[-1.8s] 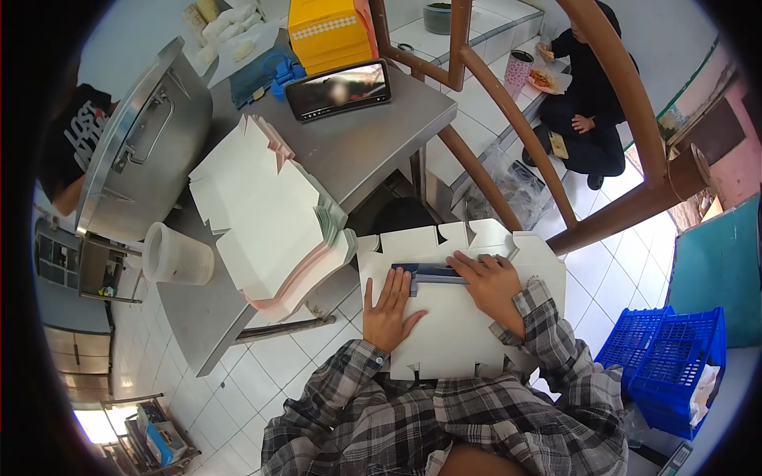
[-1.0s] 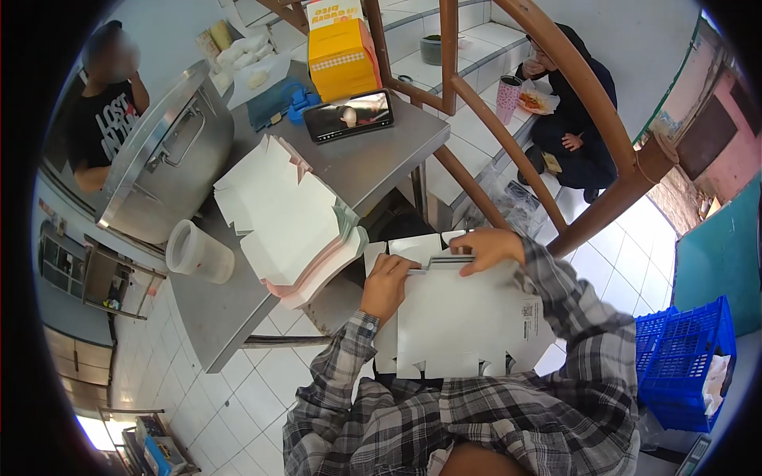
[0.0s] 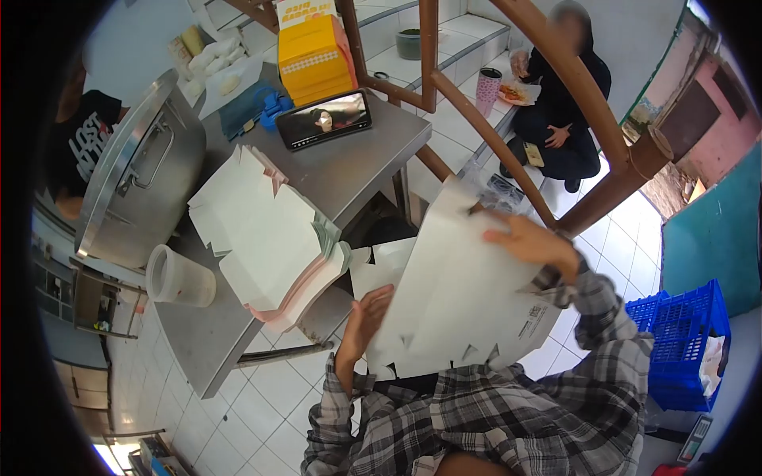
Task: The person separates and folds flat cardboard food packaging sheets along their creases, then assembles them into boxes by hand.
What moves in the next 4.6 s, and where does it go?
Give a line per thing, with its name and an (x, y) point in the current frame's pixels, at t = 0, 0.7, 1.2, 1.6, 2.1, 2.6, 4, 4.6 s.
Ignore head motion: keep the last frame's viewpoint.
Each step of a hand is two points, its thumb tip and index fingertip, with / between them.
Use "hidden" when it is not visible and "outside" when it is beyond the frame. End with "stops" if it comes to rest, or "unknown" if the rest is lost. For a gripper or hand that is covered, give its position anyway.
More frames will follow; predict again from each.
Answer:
first bunch of white cardboard box blanks: (462, 292) (454, 277) (429, 315) (438, 328) (439, 339) (437, 343) (440, 340) (489, 287)
left hand: (354, 301)/(387, 288) (435, 239)/(428, 220) (425, 283)/(424, 263) (438, 291)/(436, 276) (432, 302)/(445, 288) (448, 326)/(445, 284) (415, 319)/(412, 295) (397, 373)/(417, 348)
right hand: (486, 234)/(482, 215) (504, 297)/(496, 289) (523, 294)/(520, 266) (476, 287)/(447, 276) (473, 306)/(457, 279) (457, 314)/(451, 292) (457, 326)/(449, 292) (589, 283)/(575, 261)

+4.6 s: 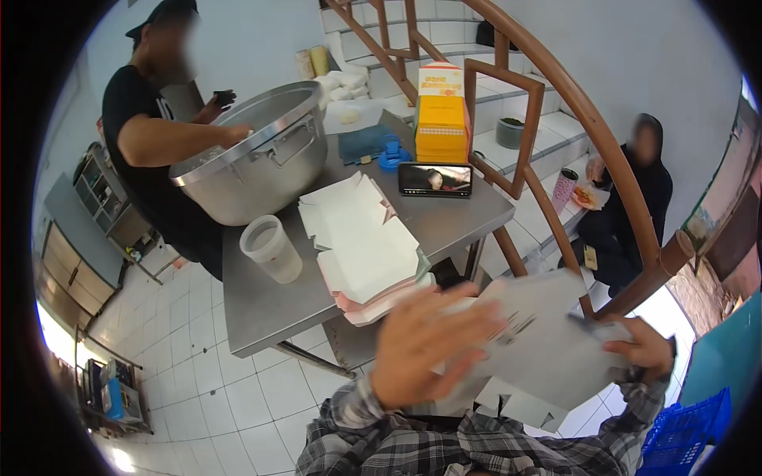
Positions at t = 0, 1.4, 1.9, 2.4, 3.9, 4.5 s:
first bunch of white cardboard box blanks: (530, 339) (381, 256) stops
second bunch of white cardboard box blanks: (514, 402) (514, 402) (509, 322) (504, 335) (513, 336) (527, 365)
left hand: (472, 345)/(497, 320) (397, 358)/(397, 348) (436, 335)/(424, 322) (431, 347)/(410, 324) (434, 357)/(416, 338) (434, 382)/(423, 365)
right hand: (607, 347)/(600, 330) (546, 315)/(559, 296) (549, 353)/(545, 336) (532, 359)/(542, 339) (537, 360)/(544, 342) (558, 391)/(553, 368)

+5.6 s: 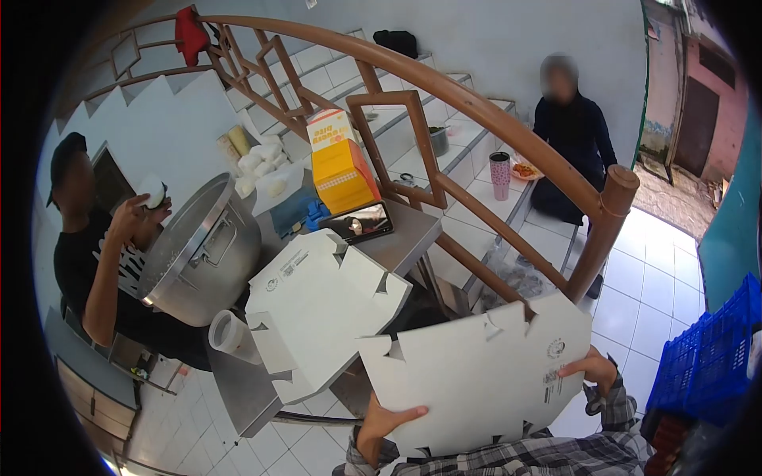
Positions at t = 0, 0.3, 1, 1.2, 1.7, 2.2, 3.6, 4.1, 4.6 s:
second bunch of white cardboard box blanks: (476, 378) (491, 367) (486, 355) (496, 364) (508, 346) (499, 344) (469, 380) (467, 385) (468, 392)
left hand: (425, 404)/(413, 383) (456, 404)/(449, 374) (457, 360)/(452, 353) (456, 360)/(453, 356) (456, 357)/(451, 350) (477, 355)/(467, 337) (424, 391)/(421, 386) (445, 349)/(449, 321) (453, 364)/(458, 346)
right hand: (560, 374)/(549, 352) (558, 363)/(556, 342) (547, 369)/(548, 324) (550, 377)/(535, 337) (567, 344)/(551, 325) (533, 353)/(536, 305) (489, 341)/(476, 333) (483, 338)/(471, 332) (490, 362)/(481, 351)

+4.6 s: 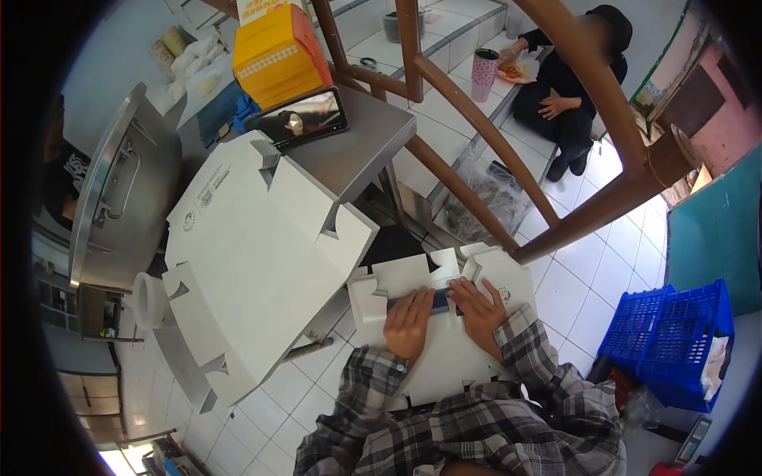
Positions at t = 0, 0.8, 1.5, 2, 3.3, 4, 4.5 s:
second bunch of white cardboard box blanks: (441, 347) (438, 344) (439, 348) (445, 328) (422, 340) (426, 351) (418, 353)
left hand: (422, 311)/(430, 290) (371, 301)/(379, 263) (398, 339)/(389, 311) (364, 323)/(353, 296) (420, 309)/(423, 283) (425, 322)/(431, 293) (444, 335)/(431, 285)
right hand: (467, 309)/(456, 296) (469, 296)/(455, 286) (469, 305)/(451, 285) (492, 269)/(492, 255) (495, 290)/(489, 258) (472, 325)/(458, 298) (458, 314)/(444, 293)

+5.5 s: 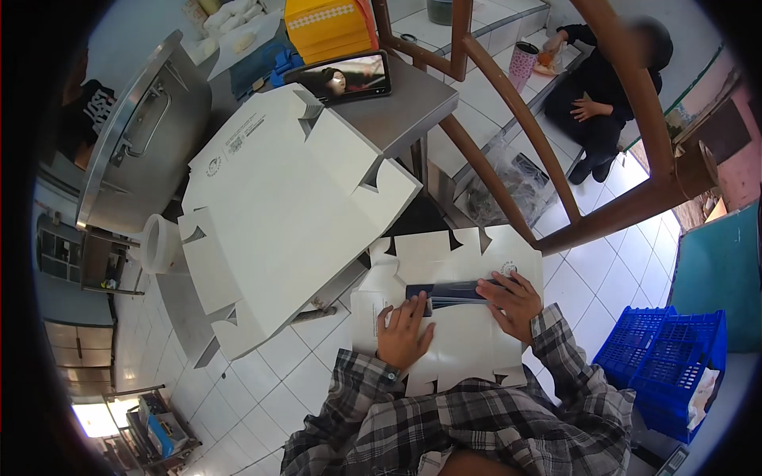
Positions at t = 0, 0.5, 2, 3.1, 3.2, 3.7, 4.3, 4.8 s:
second bunch of white cardboard box blanks: (441, 336) (442, 323) (274, 183) (287, 197) stops
third bunch of white cardboard box blanks: (458, 256) (458, 256) (458, 256) (469, 297) (471, 304) (452, 298) (447, 291) (452, 289)
black smartphone: (339, 80) (339, 80) (339, 80) (339, 80) (339, 80) (339, 80) (376, 58) (374, 55)
left hand: (431, 324)/(423, 295) (372, 313)/(360, 303) (190, 407)/(178, 385) (400, 290)/(392, 271) (404, 296)/(400, 284) (397, 292)/(389, 284) stops
right hand: (497, 304)/(481, 290) (524, 292)/(517, 279) (327, 228)/(389, 133) (543, 304)/(531, 274) (541, 304)/(530, 275) (499, 178)/(519, 131) (414, 91)/(392, 31) (426, 71)/(401, 32)

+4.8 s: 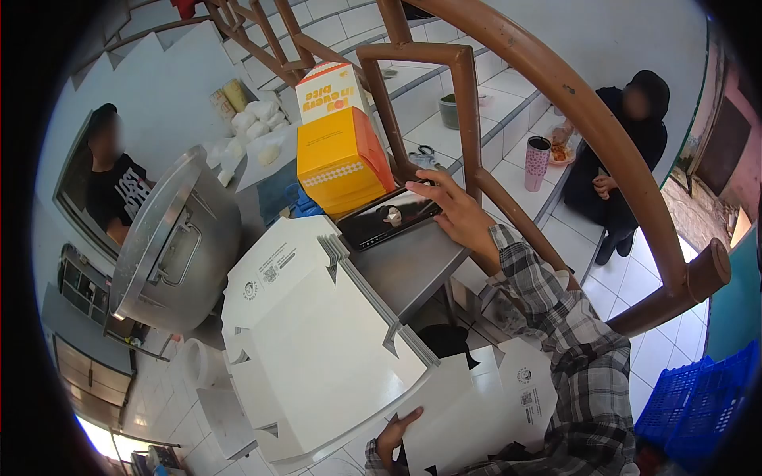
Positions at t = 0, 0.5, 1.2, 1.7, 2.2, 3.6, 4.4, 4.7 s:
third bunch of white cardboard box blanks: (476, 407) (478, 408) (477, 407) (478, 408) (475, 408) (461, 416) (478, 412) (487, 408)
left hand: (420, 409)/(418, 403) (420, 408)/(417, 401) (420, 408)/(417, 401) (421, 408)/(417, 402) (420, 409)/(419, 402) (434, 412)/(433, 402) (420, 397)/(406, 389) (426, 393)/(411, 388)
right hand: (441, 217)/(412, 185) (444, 217)/(404, 191) (423, 229)/(414, 173) (426, 230)/(398, 182) (472, 254)/(482, 197) (485, 414)/(487, 380) (531, 429)/(511, 422) (537, 418)/(516, 410)

